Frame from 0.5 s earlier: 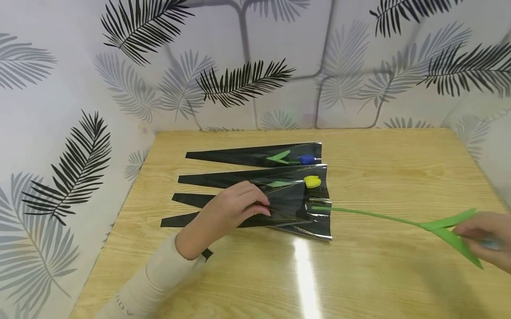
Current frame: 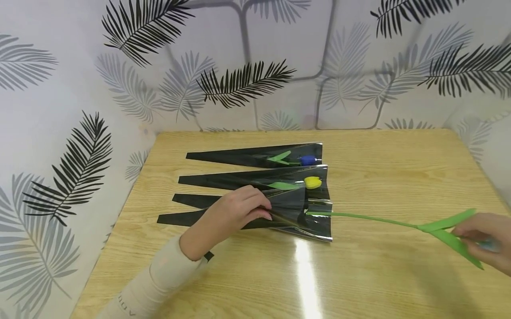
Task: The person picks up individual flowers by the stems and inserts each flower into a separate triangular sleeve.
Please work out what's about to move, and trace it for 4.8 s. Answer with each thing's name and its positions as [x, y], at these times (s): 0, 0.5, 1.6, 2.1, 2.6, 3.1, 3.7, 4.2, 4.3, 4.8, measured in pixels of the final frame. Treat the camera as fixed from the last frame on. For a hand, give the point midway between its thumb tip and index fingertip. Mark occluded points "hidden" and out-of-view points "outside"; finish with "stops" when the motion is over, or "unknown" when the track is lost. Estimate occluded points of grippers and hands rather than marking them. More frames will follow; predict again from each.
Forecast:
black triangular flower sleeve: [252, 213] [253, 216] [252, 224] [252, 227] [258, 227] [262, 227] [267, 229] [273, 231] [274, 231] [277, 225]
white tulip with green stem: [422, 228] hidden [338, 228] [333, 229] [325, 228] [316, 225] [315, 228] [316, 235] [316, 237] [314, 226]
left hand: [270, 211] [274, 214] [288, 223] [291, 224] [297, 224] [301, 224] [307, 226] [313, 228] [314, 229] [310, 218]

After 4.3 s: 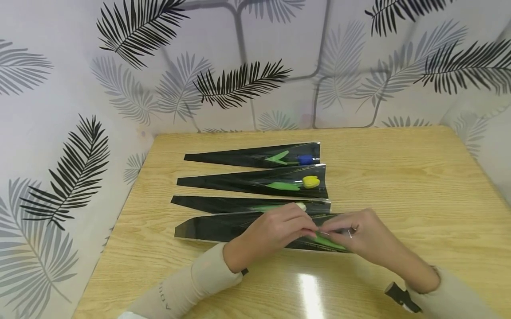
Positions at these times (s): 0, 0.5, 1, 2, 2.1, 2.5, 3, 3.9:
black triangular flower sleeve: [272, 231] [275, 225] [285, 215] [302, 202] [302, 200] [295, 203] [289, 224] [273, 238]
white tulip with green stem: [315, 236] [312, 225] [306, 202] [306, 196] [304, 195] [291, 203] [293, 221] [287, 236]
left hand: [312, 228] [308, 217] [297, 196] [296, 187] [292, 184] [295, 187] [302, 209] [306, 231]
right hand: [318, 229] [329, 209] [363, 183] [338, 183] [340, 181] [333, 189] [331, 218] [320, 227]

